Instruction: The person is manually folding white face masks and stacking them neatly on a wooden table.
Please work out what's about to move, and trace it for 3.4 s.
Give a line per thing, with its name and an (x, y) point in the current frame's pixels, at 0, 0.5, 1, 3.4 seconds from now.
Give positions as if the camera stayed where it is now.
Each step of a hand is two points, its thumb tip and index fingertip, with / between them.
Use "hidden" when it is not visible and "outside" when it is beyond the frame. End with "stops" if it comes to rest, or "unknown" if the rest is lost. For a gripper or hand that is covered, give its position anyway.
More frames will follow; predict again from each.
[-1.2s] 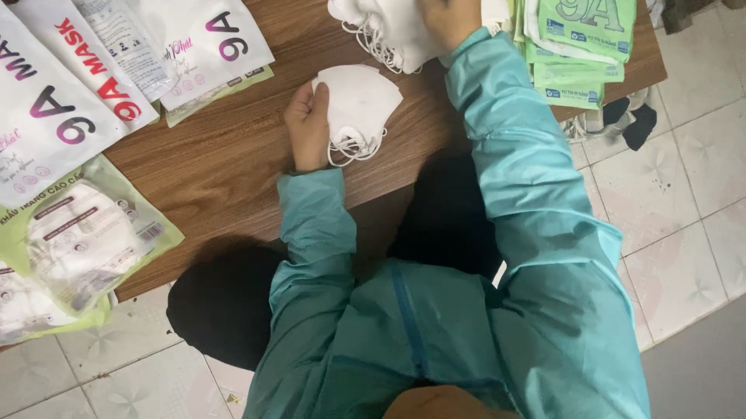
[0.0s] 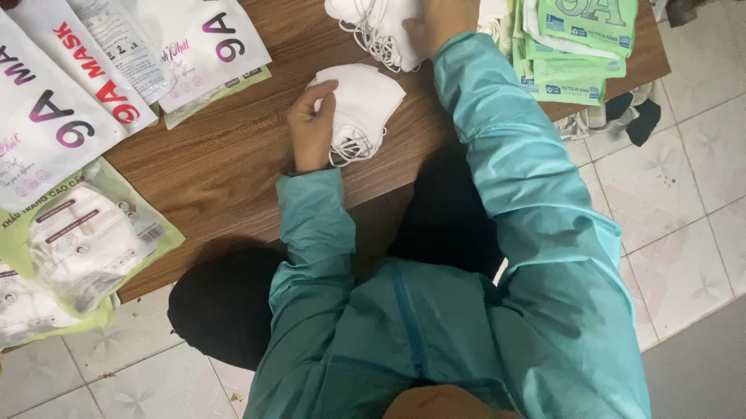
left hand: (330, 95)/(334, 83) (341, 98)/(337, 82) (328, 87)/(330, 77) (308, 81)/(309, 72)

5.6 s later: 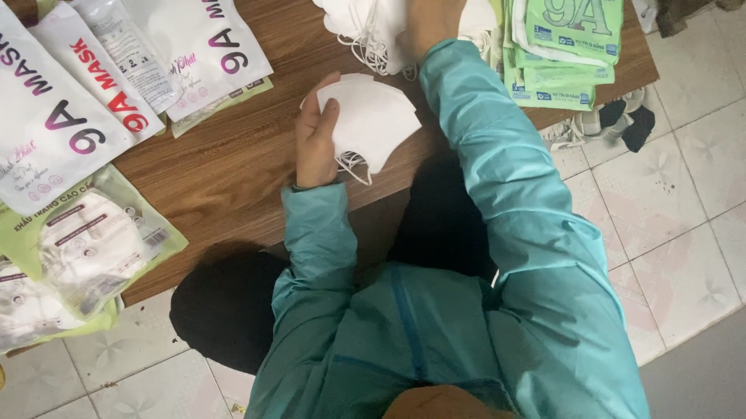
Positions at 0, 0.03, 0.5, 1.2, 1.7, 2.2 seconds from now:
stack of folded white masks: (367, 118) (366, 117) (351, 110) (339, 117) (347, 111) (333, 105)
white face mask: (371, 115) (368, 115) (352, 105) hidden hidden hidden
white face mask: hidden hidden (400, 14) (356, 84) (349, 104) (334, 97)
left hand: (334, 100)/(334, 76) (335, 100)/(337, 78) (317, 92)/(318, 71) (297, 91)/(301, 74) (312, 90)/(315, 77) (291, 89)/(295, 74)
right hand: (400, 30)/(404, 2) (400, 30)/(404, 2) (417, 17)/outside (354, 58)/(356, 55) (340, 66)/(344, 65) (394, 39)/outside

